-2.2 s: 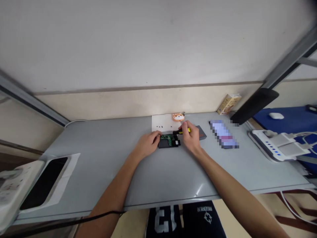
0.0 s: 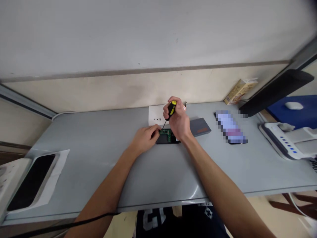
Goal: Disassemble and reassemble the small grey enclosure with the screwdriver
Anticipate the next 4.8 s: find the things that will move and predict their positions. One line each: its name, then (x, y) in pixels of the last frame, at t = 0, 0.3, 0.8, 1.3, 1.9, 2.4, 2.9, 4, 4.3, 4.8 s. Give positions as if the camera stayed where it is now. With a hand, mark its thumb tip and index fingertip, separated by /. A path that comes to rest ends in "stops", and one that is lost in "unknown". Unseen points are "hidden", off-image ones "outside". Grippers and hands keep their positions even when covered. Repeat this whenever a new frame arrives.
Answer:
right hand: (178, 98)/(172, 104) (176, 100)/(175, 106) (180, 99)/(175, 103) (184, 96)/(174, 105) (184, 96)/(174, 106) (184, 98)/(174, 108) (182, 98)/(173, 109) (185, 98)/(173, 109) (183, 98)/(174, 109) (187, 97)/(174, 109)

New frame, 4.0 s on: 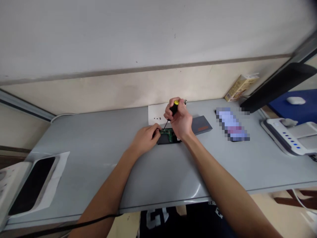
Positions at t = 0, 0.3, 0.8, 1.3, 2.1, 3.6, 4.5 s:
right hand: (184, 96)/(173, 108) (182, 95)/(173, 108) (187, 95)/(173, 108) (184, 95)/(173, 108) (184, 96)/(173, 108) (184, 96)/(174, 108) (194, 91)/(180, 104)

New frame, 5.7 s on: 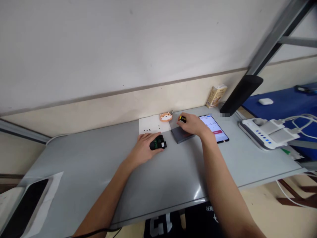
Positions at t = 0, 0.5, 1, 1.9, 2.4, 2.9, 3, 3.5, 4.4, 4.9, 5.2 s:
black and yellow screwdriver: (185, 120) (181, 124) (178, 126) (176, 126) (176, 126) (176, 126) (176, 126) (177, 126) (178, 125) (179, 155) (178, 161)
green circuit board: (158, 142) (163, 149) (168, 158) stops
grey enclosure lid with red lettering: (182, 134) (179, 136) (175, 138) (172, 139) (172, 139) (171, 139) (172, 138) (172, 138) (172, 139) (165, 141) (165, 141)
left hand: (162, 149)/(162, 134) (167, 156)/(167, 141) (146, 142)/(150, 141) (138, 139)/(141, 138) (133, 136)/(134, 126) (128, 138)/(132, 135) (128, 138)/(132, 135) (130, 137)/(131, 131) (130, 137)/(131, 133) (140, 140)/(142, 141) (140, 144)/(143, 141)
right hand: (178, 122)/(179, 123) (175, 131)/(175, 126) (171, 132)/(173, 129) (169, 132)/(170, 129) (169, 132)/(169, 129) (169, 132)/(169, 128) (169, 132)/(169, 128) (170, 132)/(173, 132) (171, 131)/(176, 132) (169, 159)/(167, 153) (169, 168)/(167, 159)

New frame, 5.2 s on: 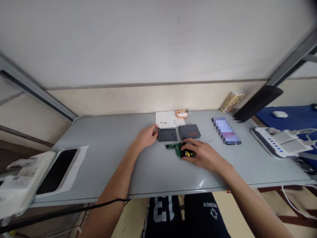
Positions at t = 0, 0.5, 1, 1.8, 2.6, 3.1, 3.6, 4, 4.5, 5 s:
black and yellow screwdriver: (193, 151) (181, 133) (181, 135) (187, 120) (190, 119) (188, 122) stops
green circuit board: (179, 149) (170, 133) (171, 135) stops
tiny black screw: (175, 123) (175, 123) (175, 123) (175, 123) (172, 123) (168, 129) (168, 129) hidden hidden hidden
left hand: (156, 132)/(159, 131) (157, 133)/(160, 131) (158, 133)/(159, 133) (174, 141)/(174, 128) (174, 138)/(172, 128) (167, 129)/(167, 129) (167, 130)/(168, 130) (176, 140)/(175, 128) stops
right hand: (183, 156)/(181, 148) (173, 137)/(173, 132) (175, 140)/(173, 135) (187, 114)/(186, 118) (196, 111)/(192, 119) (192, 112)/(188, 120) (190, 112)/(188, 118) (190, 114)/(190, 119) (187, 116)/(188, 120) (186, 117)/(186, 120)

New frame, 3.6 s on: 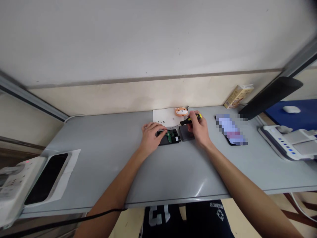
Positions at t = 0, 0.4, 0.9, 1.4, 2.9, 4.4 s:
left hand: (166, 130)/(166, 131) (175, 142)/(174, 128) (175, 142)/(175, 130) (175, 142)/(175, 130) (175, 142)/(173, 137) (175, 142)/(173, 137)
right hand: (191, 111)/(189, 118) (190, 114)/(190, 119) (187, 116)/(188, 120) (186, 117)/(187, 121) (183, 109)/(177, 112) (181, 111)/(187, 115)

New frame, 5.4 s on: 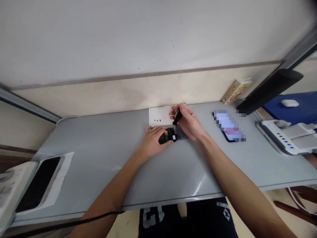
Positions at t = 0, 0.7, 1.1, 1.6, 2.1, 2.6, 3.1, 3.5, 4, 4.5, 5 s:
black and yellow screwdriver: (177, 118) (179, 117) (179, 115) (182, 114) (183, 115) (183, 116) (185, 108) (184, 109) (183, 110) (175, 114) (175, 115)
tiny black screw: (170, 117) (170, 117) (170, 117) (170, 117) (170, 117) (170, 117) (170, 117) (170, 117) (169, 117) (158, 126) (158, 128)
left hand: (171, 141)/(167, 137) (171, 140)/(170, 136) (171, 140)/(170, 136) (171, 140)/(170, 136) (171, 140)/(168, 137) (171, 140)/(170, 136) (170, 138)/(169, 135) (157, 126)/(159, 126) (156, 126)/(158, 125) (158, 126)/(158, 126) (152, 127)/(156, 125)
right hand: (182, 104)/(177, 112) (181, 106)/(181, 112) (187, 100)/(177, 108) (190, 99)/(178, 108) (189, 99)/(180, 108) (185, 103)/(180, 111) (189, 101)/(187, 104) (187, 102)/(185, 104) (187, 102)/(185, 105) (180, 106)/(177, 109) (179, 107)/(176, 110)

